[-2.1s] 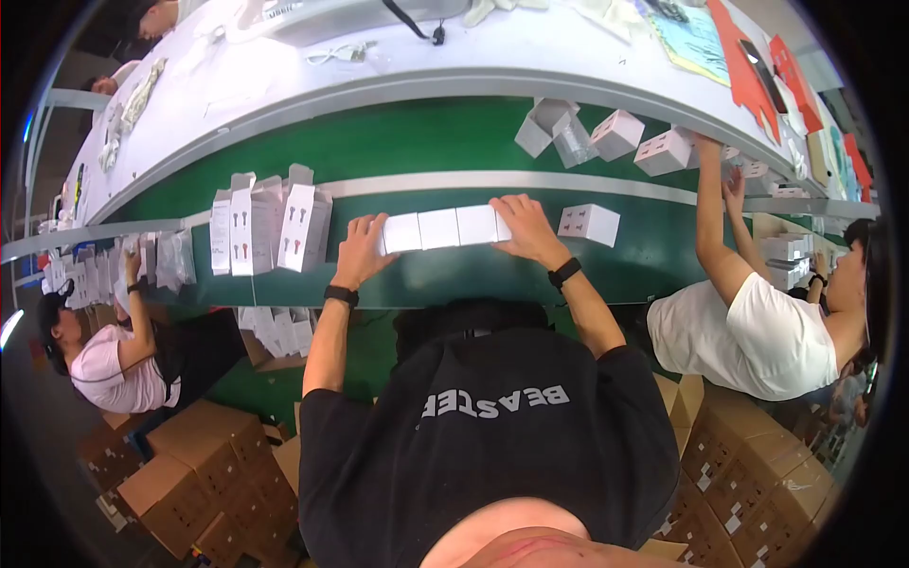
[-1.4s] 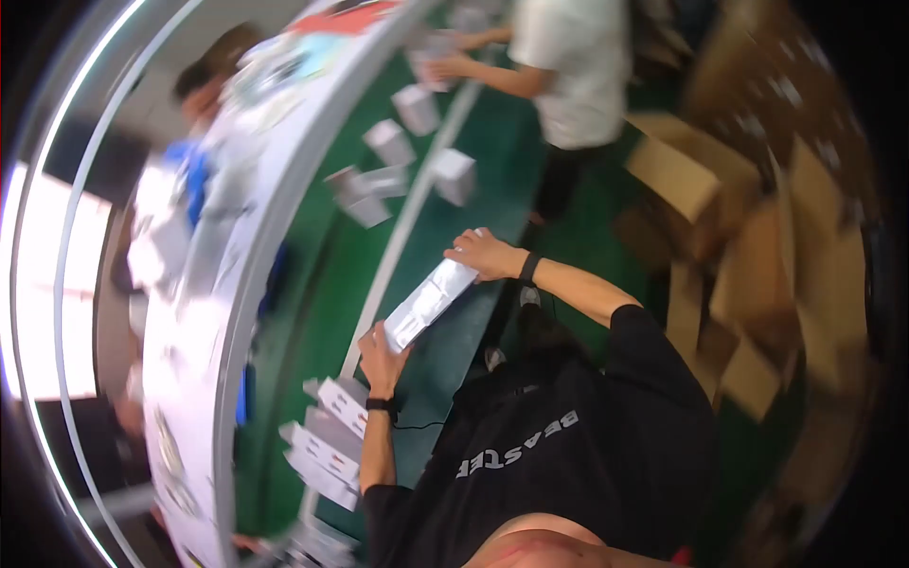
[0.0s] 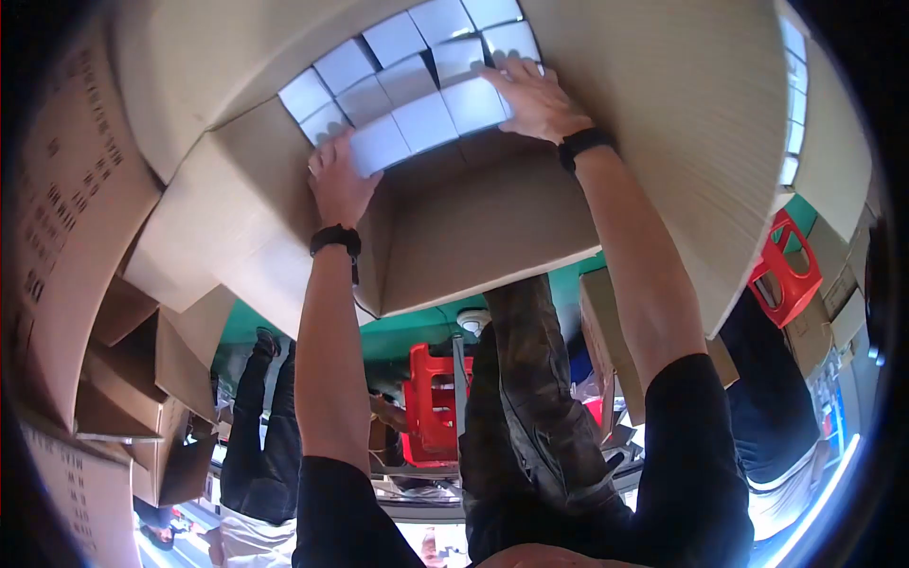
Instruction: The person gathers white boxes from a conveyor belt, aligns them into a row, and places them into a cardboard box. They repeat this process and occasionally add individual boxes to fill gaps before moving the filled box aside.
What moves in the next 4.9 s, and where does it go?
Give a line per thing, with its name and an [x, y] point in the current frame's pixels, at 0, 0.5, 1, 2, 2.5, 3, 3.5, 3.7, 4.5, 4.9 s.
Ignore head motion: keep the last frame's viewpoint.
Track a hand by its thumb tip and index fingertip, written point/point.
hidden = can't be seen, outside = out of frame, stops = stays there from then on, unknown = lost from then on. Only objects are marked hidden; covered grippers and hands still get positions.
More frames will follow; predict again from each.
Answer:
small white product box: [387, 539] [387, 539] [387, 539] [387, 539] [387, 539] [444, 539] [463, 557] [460, 550] [471, 536] [498, 532]
small white product box: [360, 535] [360, 535] [360, 535] [360, 535] [396, 503] [427, 515] [448, 534] [444, 536] [454, 517] [475, 514]
small white product box: [378, 525] [378, 525] [378, 525] [378, 525] [378, 525] [378, 525] [378, 525] [378, 525] [436, 523] [458, 527]
left hand: [384, 174]/[353, 127] [402, 180]/[358, 142] [444, 451]/[443, 440] [526, 454]/[531, 460] [519, 454]/[532, 449] [511, 457]/[529, 451] [459, 527]/[472, 534] [459, 519]/[459, 531] [458, 526]/[463, 523] [475, 526]/[479, 530]
right hand: [512, 120]/[487, 67] [514, 115]/[508, 74] [551, 296]/[557, 285] [420, 527]/[417, 529] [397, 500]/[401, 508] [433, 507]/[433, 513] [450, 527]/[456, 530] [441, 532]/[442, 537] [434, 519]/[442, 526] [456, 527]/[461, 531]

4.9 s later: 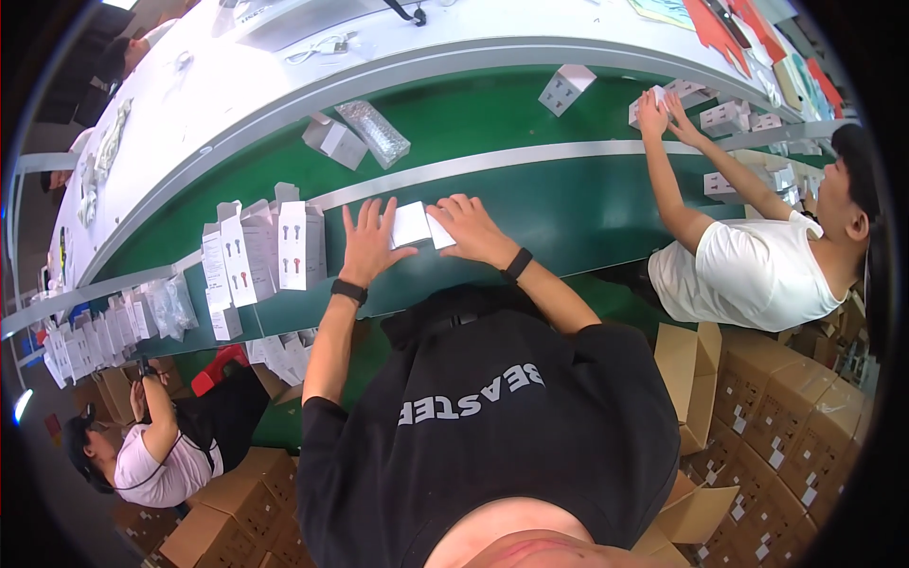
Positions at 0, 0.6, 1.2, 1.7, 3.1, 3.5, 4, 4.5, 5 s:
small white product box: [411, 224] [411, 224] [411, 224] [411, 224] [411, 224] [412, 225] [413, 238] [416, 235] [415, 243]
small white product box: [442, 229] [453, 227] [453, 227] [453, 227] [453, 227] [453, 225] [451, 225] [453, 225] [454, 248]
small white product box: [565, 89] [540, 92] [503, 150] [496, 222] [490, 223] [492, 223] [488, 222] [490, 218] [487, 262]
small white product box: hidden hidden hidden hidden [517, 217] [519, 221] [519, 217] [520, 213] [507, 279]
left hand: [414, 241]/[398, 200] [429, 225]/[411, 193] [430, 224]/[412, 193] [423, 223]/[412, 196] [416, 217]/[415, 202] [400, 249]/[389, 206] [406, 262]/[397, 220] [408, 259]/[399, 219] [399, 262]/[405, 222]
right hand: [447, 253]/[433, 207] [562, 98]/[557, 76] [526, 178]/[535, 129] [492, 249]/[497, 197] [539, 229]/[536, 185] [519, 243]/[511, 193] [508, 244]/[503, 199] [521, 233]/[510, 190] [501, 286]/[508, 245]

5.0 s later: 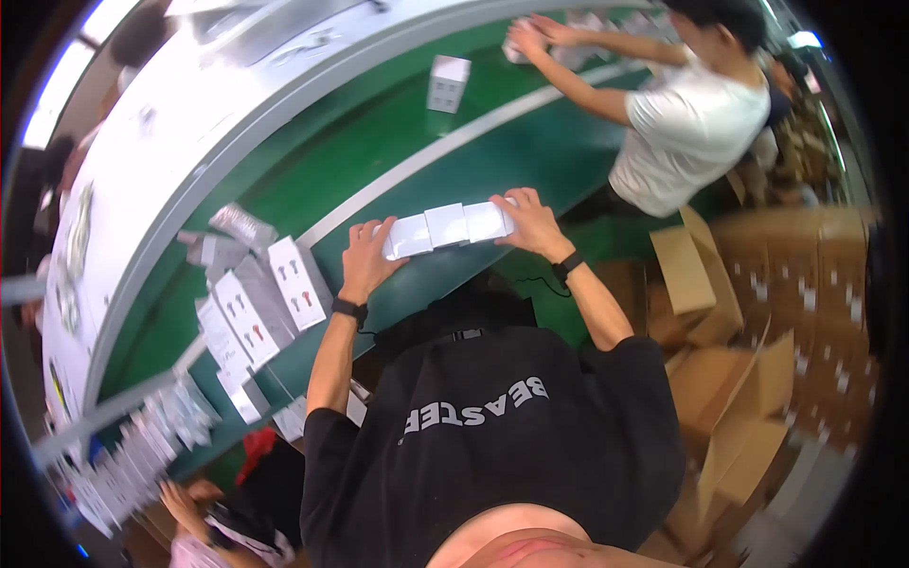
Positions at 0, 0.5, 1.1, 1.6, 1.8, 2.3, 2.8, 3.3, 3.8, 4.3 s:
small white product box: [376, 243] [505, 331] [562, 419] [560, 422] [553, 422] [547, 408] [533, 399] stops
small white product box: [409, 236] [507, 349] [547, 425] [544, 426] [539, 424] [533, 414] [520, 407] stops
small white product box: [446, 226] [523, 381] [539, 445] [535, 439] [531, 437] [526, 426] [511, 418] stops
small white product box: [483, 222] [531, 410] [531, 464] [524, 453] [521, 451] [516, 440] [506, 432] stops
small white product box: [511, 216] [545, 433] [528, 479] [518, 465] [516, 463] [507, 451] [498, 442] stops
left hand: [401, 260]/[393, 218] [486, 348]/[526, 339] [541, 420]/[559, 425] [549, 426]/[552, 421] [542, 419]/[546, 413] [534, 408]/[537, 403] [518, 390]/[528, 399] [519, 396]/[529, 397] [452, 372]/[457, 366] [437, 356]/[433, 352]
right hand: [502, 242]/[493, 200] [512, 420]/[547, 410] [507, 463]/[525, 464] [505, 445]/[515, 448] [502, 444]/[514, 447] [497, 436]/[507, 436] [485, 423]/[499, 432] [500, 399]/[507, 407] [501, 405]/[505, 404] [458, 433]/[456, 436]

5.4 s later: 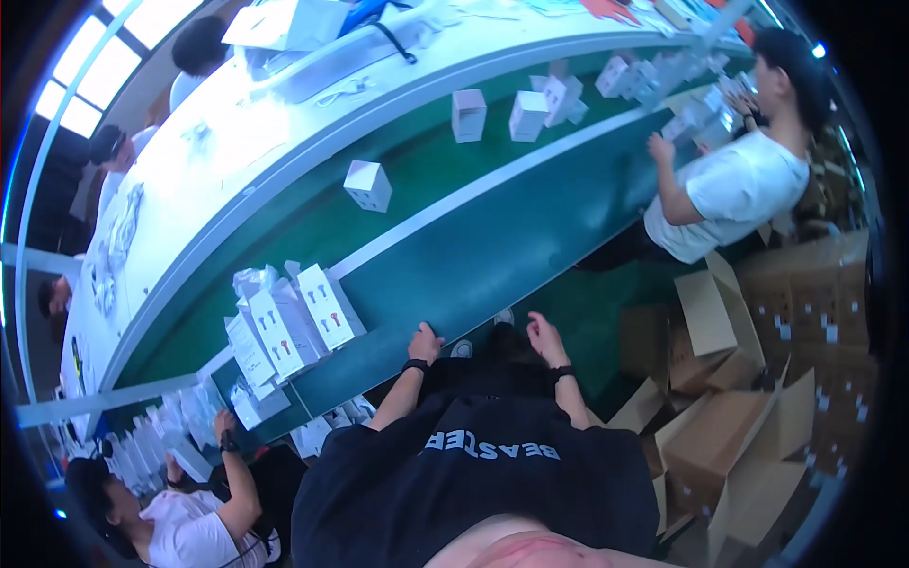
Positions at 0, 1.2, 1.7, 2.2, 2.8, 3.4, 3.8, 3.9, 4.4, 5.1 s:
small white product box: [368, 186] hidden [422, 195] [439, 314] [434, 303] stops
small white product box: [469, 115] hidden [454, 174] [468, 288] stops
small white product box: [528, 116] hidden [477, 169] [492, 272] [497, 268] stops
left hand: [442, 340]/[423, 332] [396, 169]/[372, 158] [446, 204]/[427, 171] [474, 310]/[442, 282] [490, 277]/[470, 251] [478, 276]/[468, 258] [451, 285]/[440, 269] [453, 286]/[441, 273] stops
right hand: [529, 326]/[530, 310] [467, 137]/[465, 121] [482, 193]/[458, 158] [499, 290]/[467, 262] [493, 276]/[479, 245] [482, 257]/[473, 247] [476, 262]/[469, 251] [476, 263]/[470, 252] [565, 166]/[564, 139] [570, 194]/[579, 165]

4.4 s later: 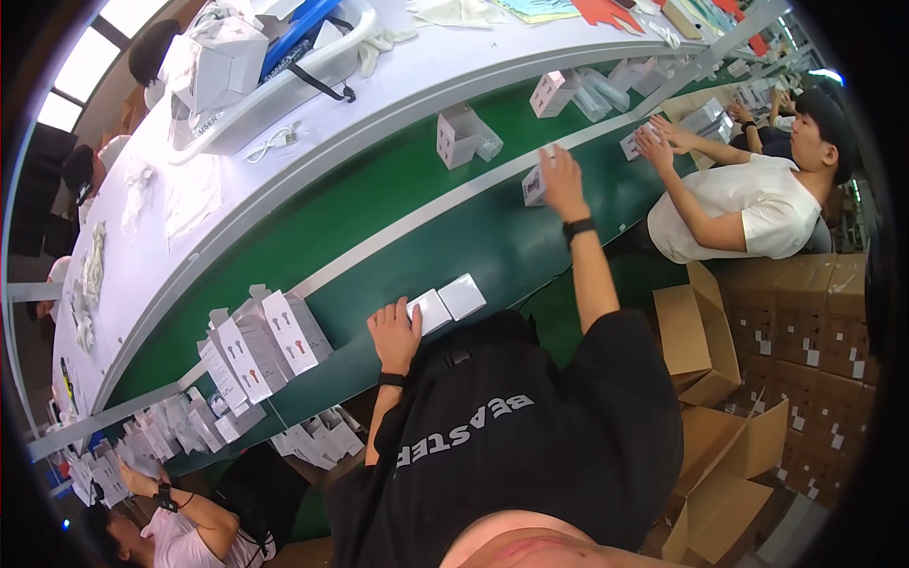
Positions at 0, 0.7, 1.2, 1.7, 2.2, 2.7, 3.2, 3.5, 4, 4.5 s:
small white product box: [429, 311] [429, 311] [429, 311] [429, 311] [429, 311] [429, 311] [429, 311] [428, 318] [423, 318] [423, 329]
small white product box: [462, 297] [462, 297] [462, 297] [462, 297] [462, 297] [462, 297] [462, 297] [461, 304] [457, 305] [460, 323]
small white product box: [540, 185] [545, 196] [491, 288] [495, 288] [495, 288] [495, 288] [495, 288] [495, 289] [493, 291] [501, 319]
small white product box: hidden hidden [586, 157] [584, 158] [594, 170] [587, 184] [517, 266] [524, 276] [522, 278] [532, 317]
left hand: [416, 308]/[403, 299] [415, 307]/[404, 300] [414, 309]/[405, 300] [408, 310]/[402, 300] [388, 309]/[391, 300] [391, 308]/[394, 303] [418, 317]/[407, 301] [423, 343]/[401, 304] [415, 348]/[397, 308] [405, 343]/[402, 307]
right hand: [540, 179]/[541, 152] [545, 209]/[557, 177] [502, 310]/[486, 267] [586, 171]/[595, 139] [589, 163]/[605, 139] [590, 195]/[600, 165] [531, 276]/[515, 245] [531, 295]/[509, 261] [511, 309]/[497, 265] [511, 332]/[509, 296]

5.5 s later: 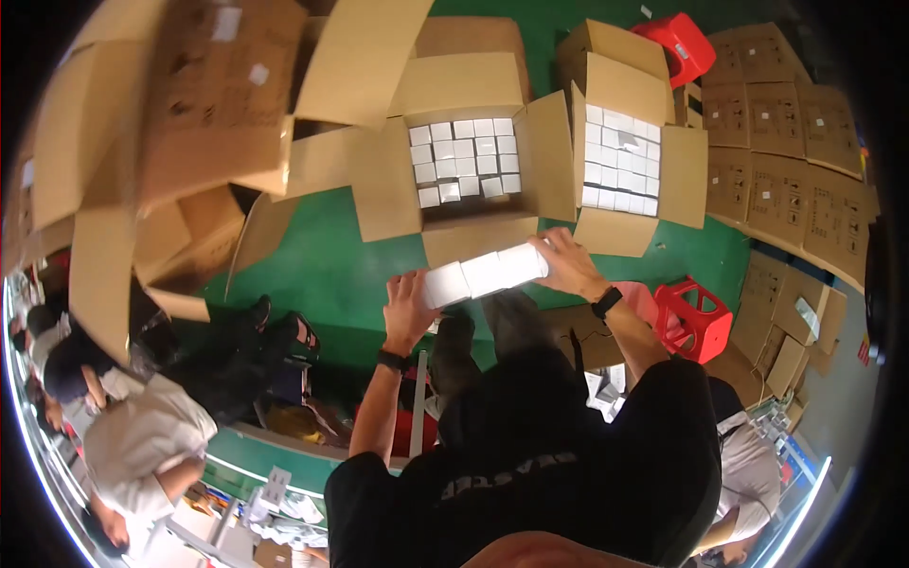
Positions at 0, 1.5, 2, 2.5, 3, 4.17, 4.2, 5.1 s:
small white product box: [415, 294] [434, 184] [431, 184] [430, 196] [436, 200] hidden hidden hidden
small white product box: [446, 285] [452, 182] [449, 183] [448, 198] [453, 199] hidden hidden hidden
small white product box: [484, 274] [478, 175] [472, 170] [474, 192] [475, 194] hidden hidden hidden
small white product box: [520, 264] [500, 181] [494, 179] [496, 195] [492, 194] hidden hidden hidden
small white product box: [547, 257] [522, 183] [513, 181] [514, 191] [510, 191] hidden hidden hidden
left hand: [434, 301]/[420, 265] [438, 201]/[432, 177] [437, 201]/[431, 179] [439, 218]/[435, 193] [473, 221]/[464, 204] [433, 330]/[424, 325] [436, 349]/[429, 346] [479, 428]/[482, 434]
right hand: [537, 274]/[528, 235] [513, 193]/[505, 169] [507, 190]/[500, 171] [509, 206]/[503, 182] [475, 216]/[478, 203] [522, 247]/[520, 242] [526, 251]/[524, 245] [439, 307]/[426, 301]

